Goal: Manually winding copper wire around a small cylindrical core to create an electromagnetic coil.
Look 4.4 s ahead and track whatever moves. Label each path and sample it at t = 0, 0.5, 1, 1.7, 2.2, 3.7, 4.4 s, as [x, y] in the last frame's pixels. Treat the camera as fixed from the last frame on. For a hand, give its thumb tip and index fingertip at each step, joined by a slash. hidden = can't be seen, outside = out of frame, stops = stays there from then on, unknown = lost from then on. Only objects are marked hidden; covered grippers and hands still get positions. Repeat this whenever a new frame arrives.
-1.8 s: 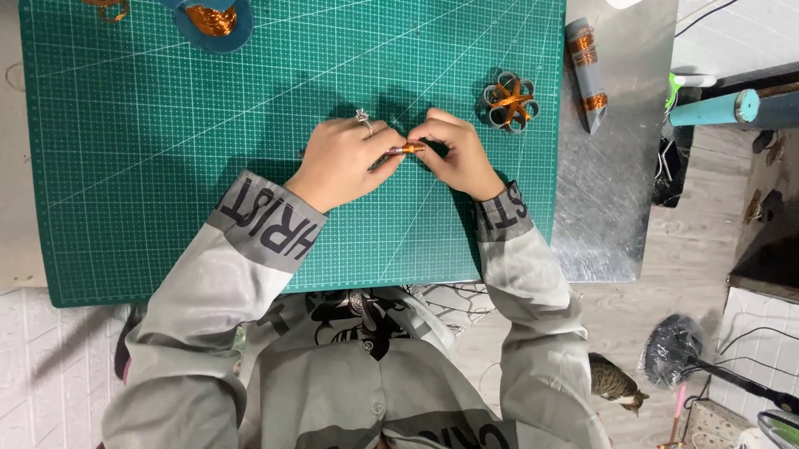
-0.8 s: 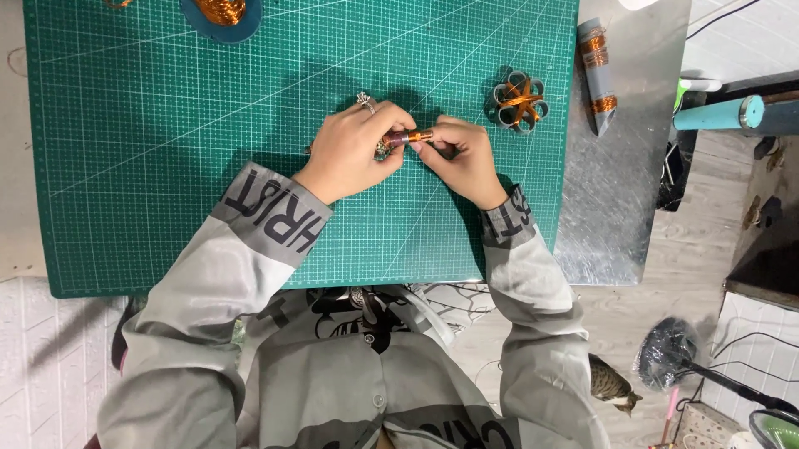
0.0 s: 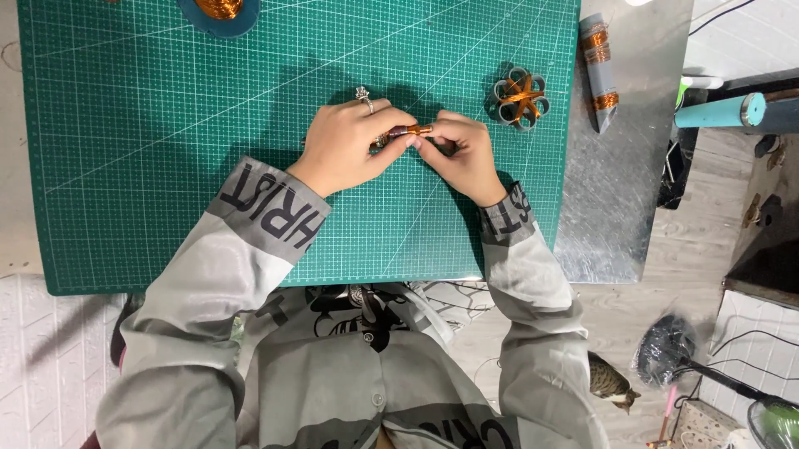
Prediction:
left hand: [408, 135]/[413, 129] [413, 136]/[412, 133] [416, 133]/[413, 128] [404, 125]/[402, 125] [406, 130]/[407, 126] [408, 158]/[400, 155] [413, 142]/[405, 145]

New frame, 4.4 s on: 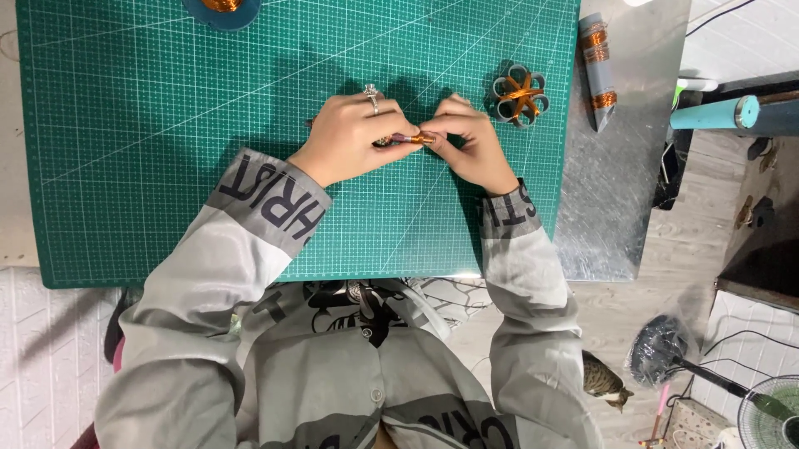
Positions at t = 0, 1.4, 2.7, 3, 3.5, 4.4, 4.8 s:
left hand: [413, 138]/[406, 140] [412, 147]/[403, 147] [412, 126]/[404, 115] [408, 143]/[401, 136] [412, 148]/[402, 149] [414, 144]/[417, 140] [411, 126]/[413, 117]

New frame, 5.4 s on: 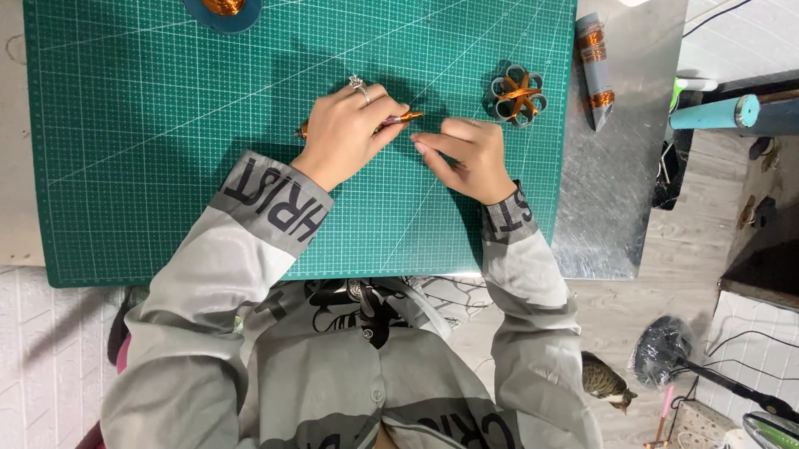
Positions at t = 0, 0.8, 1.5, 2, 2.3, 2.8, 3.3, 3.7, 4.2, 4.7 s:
slim cylindrical core wound with copper wire: [362, 123] [376, 144] [371, 133] [363, 122] [361, 125] [359, 122] [378, 143] [382, 141] [374, 131] [369, 125]
left hand: [404, 120]/[400, 113] [415, 145]/[406, 154] [422, 139]/[421, 127] [417, 139]/[410, 112] [399, 120]/[392, 120] [411, 124]/[394, 123] [424, 151]/[417, 148] [425, 142]/[421, 141] [430, 144]/[424, 114] [419, 138]/[417, 107]
right hand: [419, 143]/[413, 138] [429, 131]/[424, 135] [424, 136]/[414, 141] [417, 144]/[410, 138] [416, 143]/[407, 136] [422, 140]/[424, 145] [438, 124]/[435, 125] [435, 120]/[429, 125] [422, 133]/[414, 137] [421, 138]/[418, 139]

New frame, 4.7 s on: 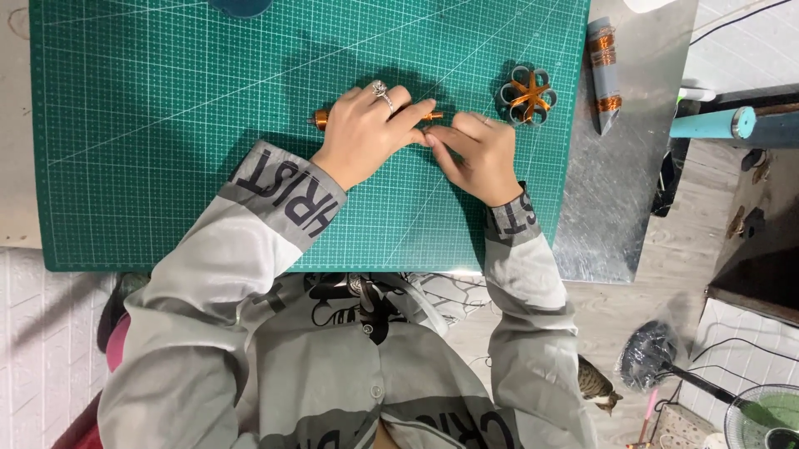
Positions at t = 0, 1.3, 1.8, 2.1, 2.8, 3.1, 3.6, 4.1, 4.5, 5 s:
slim cylindrical core wound with copper wire: [378, 118] [389, 139] [388, 131] [383, 124] [368, 128] [378, 135] [383, 140] [382, 128] stops
left hand: [428, 134]/[428, 102] [437, 179]/[429, 133] [440, 155]/[434, 122] [439, 139]/[433, 112] [426, 131]/[410, 132] [435, 161]/[419, 138] [433, 161]/[422, 148] [436, 137]/[425, 124] [441, 136]/[420, 119] [423, 125]/[419, 121]
right hand: [431, 134]/[428, 134] [452, 119]/[443, 124] [435, 128]/[432, 138] [430, 133]/[422, 140] [435, 131]/[430, 131] [439, 130]/[435, 130] [434, 134]/[430, 136] [436, 125]/[429, 133] [433, 131]/[424, 125] [429, 123]/[426, 133]

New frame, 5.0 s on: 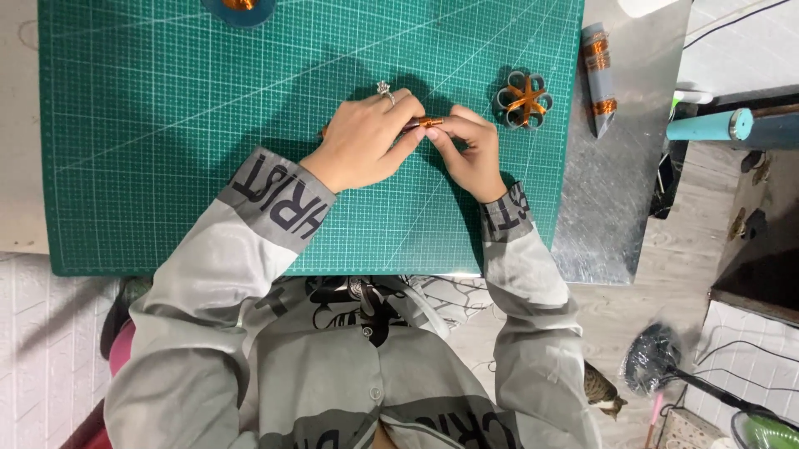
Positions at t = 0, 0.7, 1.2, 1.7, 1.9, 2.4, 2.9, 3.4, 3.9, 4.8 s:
slim cylindrical core wound with copper wire: [382, 127] [387, 128] [390, 131] [394, 134] [395, 136] [396, 142] [386, 137] [386, 147] [370, 118] [382, 154]
left hand: [420, 129]/[417, 125] [421, 127]/[419, 125] [422, 134]/[420, 119] [416, 141]/[425, 115] [423, 142]/[432, 116] [427, 143]/[437, 141] [416, 128]/[426, 125] [421, 147]/[432, 150] [406, 105]/[401, 105] [420, 154]/[418, 143]
right hand: [427, 127]/[424, 137] [430, 123]/[424, 126] [424, 125]/[420, 118] [421, 141]/[426, 123] [431, 132]/[430, 125] [451, 122]/[442, 120] [456, 134]/[451, 132] [455, 119]/[450, 121] [459, 132]/[454, 133] [468, 132]/[451, 95]

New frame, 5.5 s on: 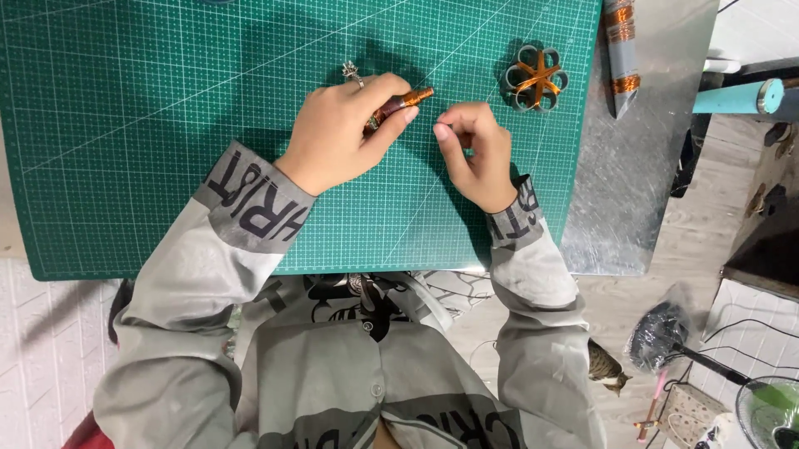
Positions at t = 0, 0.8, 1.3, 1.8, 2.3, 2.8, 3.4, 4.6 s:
slim cylindrical core wound with copper wire: [371, 120] [369, 122] [370, 130] [372, 139] [364, 138] [381, 181] [397, 236] [393, 218]
left hand: [413, 112]/[405, 100] [412, 114]/[410, 100] [416, 121]/[414, 107] [416, 138]/[407, 129] [414, 142]/[407, 131] [479, 185]/[444, 177] [494, 255]/[428, 237] [490, 212]/[406, 237]
right hand: [439, 126]/[444, 121] [458, 143]/[443, 142] [470, 139]/[454, 146] [465, 124]/[454, 136] [447, 138]/[431, 108] [475, 212]/[498, 174] [495, 291]/[506, 262] [488, 252]/[506, 237]

